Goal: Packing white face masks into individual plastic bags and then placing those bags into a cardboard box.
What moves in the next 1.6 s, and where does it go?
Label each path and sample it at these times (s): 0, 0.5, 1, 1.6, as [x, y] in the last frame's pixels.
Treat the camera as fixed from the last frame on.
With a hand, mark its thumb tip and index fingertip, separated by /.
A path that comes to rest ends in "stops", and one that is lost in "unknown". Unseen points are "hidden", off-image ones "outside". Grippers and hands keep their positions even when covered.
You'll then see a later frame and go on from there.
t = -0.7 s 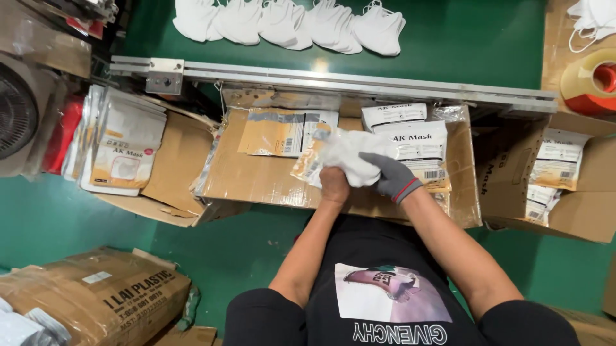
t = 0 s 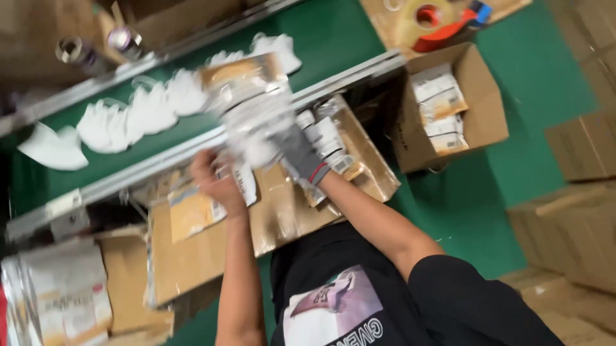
white and orange AK Mask plastic bag: [250, 104] [236, 124] [255, 172] [263, 182]
left hand: [240, 155]/[226, 150] [250, 153]/[257, 140] [233, 147]/[233, 142] [236, 143]/[233, 143]
right hand: [267, 148]/[267, 144] [269, 146]/[258, 132] [267, 145]/[270, 144] [256, 162]/[261, 158]

